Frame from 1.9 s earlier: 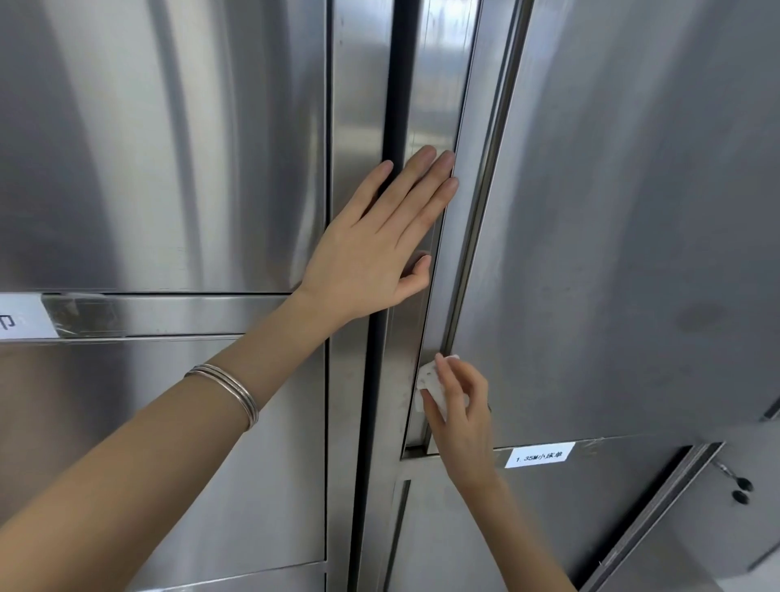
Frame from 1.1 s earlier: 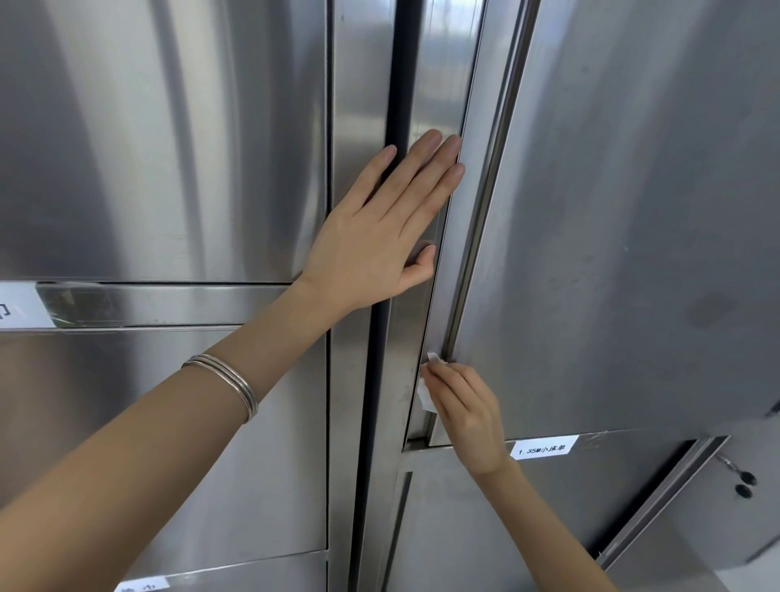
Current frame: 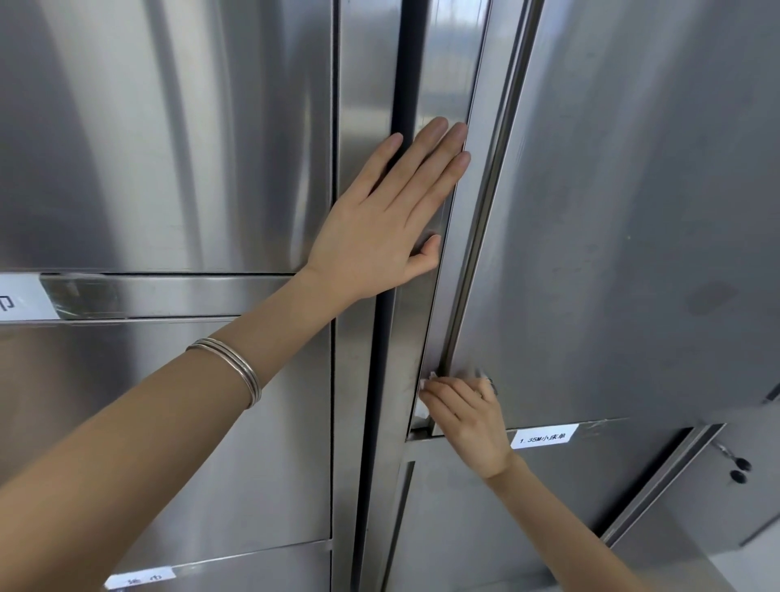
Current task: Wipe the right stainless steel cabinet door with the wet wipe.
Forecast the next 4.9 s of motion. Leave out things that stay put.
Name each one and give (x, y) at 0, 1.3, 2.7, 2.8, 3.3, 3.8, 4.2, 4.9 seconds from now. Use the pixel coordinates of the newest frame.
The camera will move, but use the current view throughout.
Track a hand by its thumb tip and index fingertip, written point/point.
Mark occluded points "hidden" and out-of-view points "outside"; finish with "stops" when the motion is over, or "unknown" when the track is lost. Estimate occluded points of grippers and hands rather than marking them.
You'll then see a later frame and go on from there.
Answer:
crumpled white wet wipe: (423, 399) (419, 451) outside outside (545, 541) outside outside outside
left hand: (434, 219)/(462, 140) (431, 219)/(462, 142) outside outside (441, 569)/(459, 506) (737, 453)/(719, 420) outside outside
right hand: (436, 389)/(425, 387) (440, 469)/(422, 455) outside outside (568, 546)/(563, 535) outside outside outside

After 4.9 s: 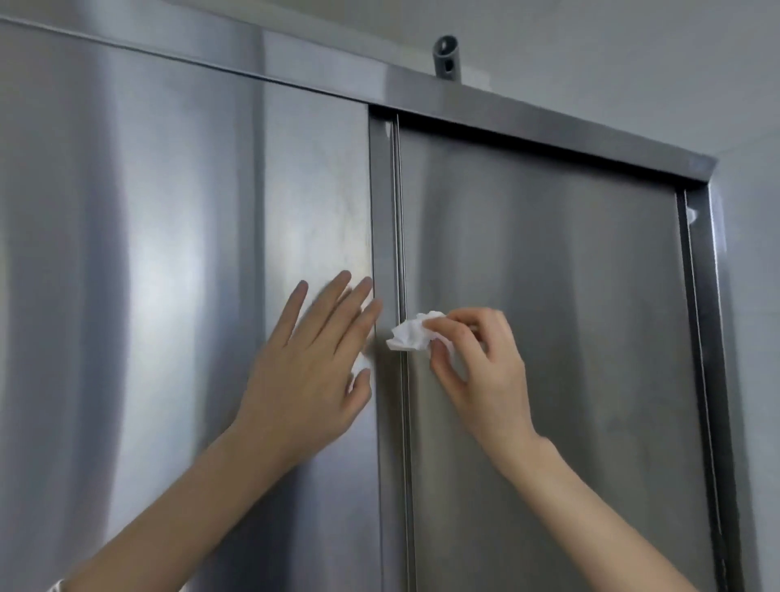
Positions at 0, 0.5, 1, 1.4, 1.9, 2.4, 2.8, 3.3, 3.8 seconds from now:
crumpled white wet wipe: (413, 333) (367, 173) (379, 142) (379, 146) (376, 156) (381, 162) (379, 155) (376, 143) (382, 334)
left hand: (360, 370)/(366, 305) (354, 221)/(341, 155) (356, 219)/(343, 154) (354, 219)/(341, 154) (354, 219)/(341, 152) (354, 219)/(341, 152) (353, 218)/(340, 152) (352, 218)/(340, 152) (350, 254)/(356, 198)
right hand: (441, 340)/(435, 325) (381, 171)/(376, 165) (383, 157)/(379, 144) (382, 147)/(375, 141) (385, 158)/(381, 154) (380, 161)/(381, 148) (387, 154)/(378, 150) (385, 145)/(377, 142) (398, 315)/(386, 323)

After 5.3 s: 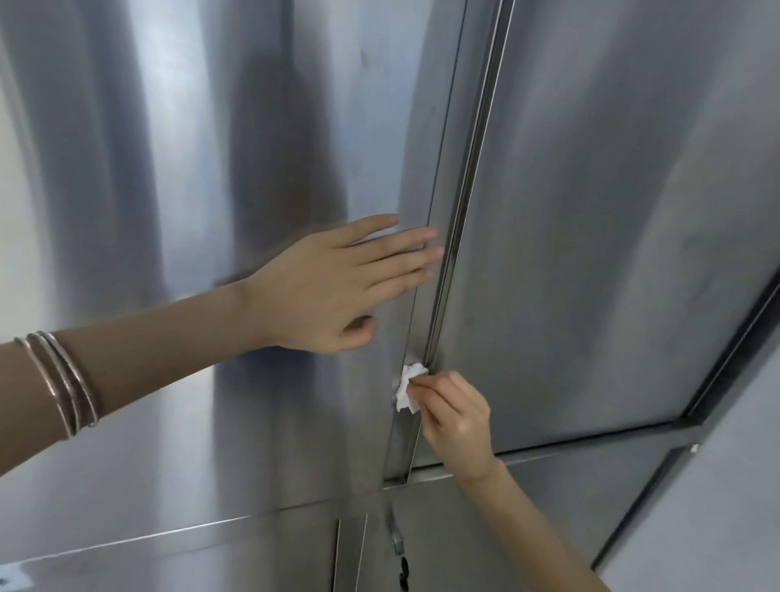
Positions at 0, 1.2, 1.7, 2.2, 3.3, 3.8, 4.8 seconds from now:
crumpled white wet wipe: (411, 387) (395, 462) (506, 438) (759, 297) outside (775, 120) outside
stainless steel sliding cabinet door: (603, 232) (603, 232) (603, 232) (687, 196) (729, 155) (670, 104) (611, 45)
left hand: (374, 301)/(426, 252) (359, 387)/(406, 342) (413, 382)/(425, 359) (651, 284)/(675, 248) (698, 219)/(725, 175) (720, 114)/(748, 47) (746, 6)/outside
right hand: (424, 370)/(411, 385) (408, 445)/(399, 470) (514, 436)/(513, 437) (763, 298)/(766, 294) outside outside outside

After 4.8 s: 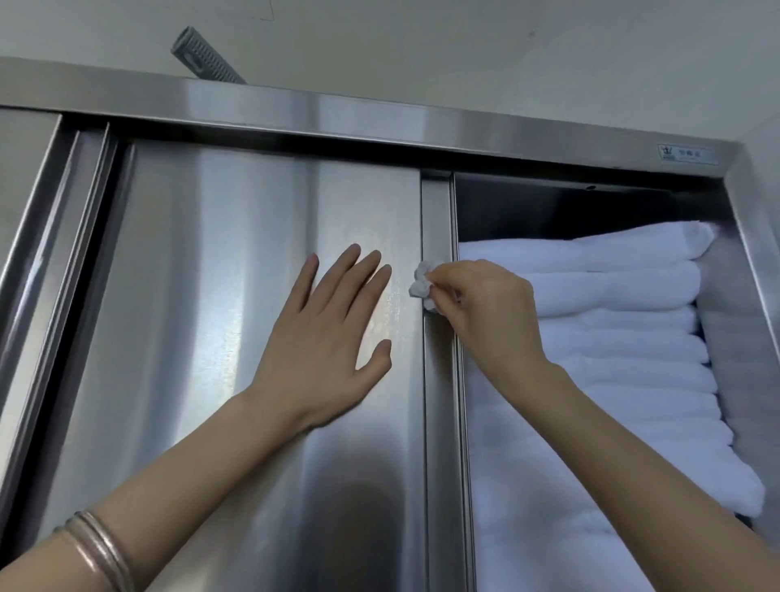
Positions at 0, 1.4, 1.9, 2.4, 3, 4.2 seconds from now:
crumpled white wet wipe: (424, 287) (432, 430) (433, 512) outside outside outside
stainless steel sliding cabinet door: (250, 391) (249, 427) (242, 454) (237, 486) (259, 523) (283, 584)
left hand: (385, 339)/(382, 271) (390, 439)/(390, 364) (382, 440)/(384, 369) (366, 566)/(374, 476) outside/(371, 553) outside
right hand: (439, 288)/(431, 294) (447, 435)/(438, 427) (444, 518)/(434, 509) outside outside outside

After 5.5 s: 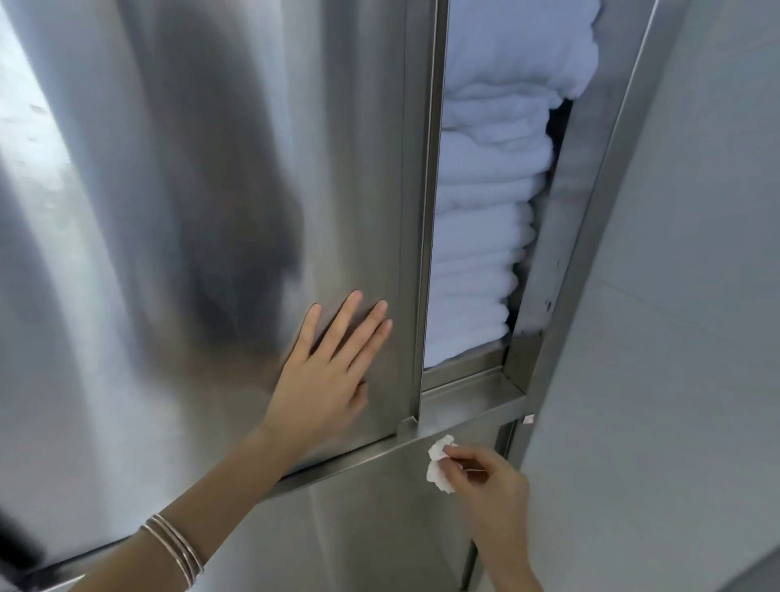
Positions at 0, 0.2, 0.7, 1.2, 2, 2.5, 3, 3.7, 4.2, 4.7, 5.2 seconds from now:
crumpled white wet wipe: (441, 464) (477, 460) (530, 436) (530, 436) outside hidden outside hidden hidden outside outside
stainless steel sliding cabinet door: (219, 238) (253, 227) (320, 216) (308, 244) (301, 271) (301, 271) (301, 271) hidden hidden hidden hidden
left hand: (353, 371)/(380, 311) (397, 360)/(424, 301) (464, 349)/(493, 286) (481, 346)/(505, 281) outside unknown
right hand: (438, 463)/(441, 457) (475, 460)/(477, 457) (527, 438)/(531, 430) (525, 435)/(533, 431) outside unknown

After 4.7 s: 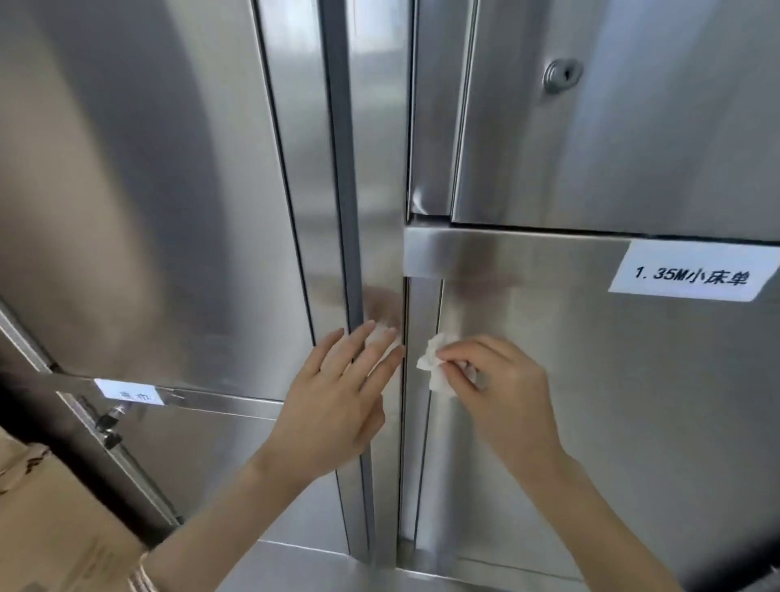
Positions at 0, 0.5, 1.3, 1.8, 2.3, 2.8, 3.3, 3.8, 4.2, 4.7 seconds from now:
crumpled white wet wipe: (440, 364) (418, 313) (418, 338) (419, 296) (414, 397) (412, 437) (410, 475) (410, 482) (407, 496) (405, 511)
left hand: (373, 395)/(393, 351) (383, 364)/(396, 325) (382, 364)/(394, 327) (381, 364)/(394, 327) (381, 371)/(397, 336) (407, 412)/(392, 393) (400, 461)/(387, 453) (404, 462)/(396, 451) (402, 462)/(395, 451) (405, 483)/(391, 466)
right hand: (447, 362)/(444, 358) (424, 317)/(422, 314) (417, 341)/(414, 343) (423, 297)/(418, 295) (415, 397)/(412, 396) (411, 447)/(409, 438) (406, 484)/(405, 475) (407, 490)/(406, 482) (406, 503)/(405, 492) (404, 517)/(404, 512)

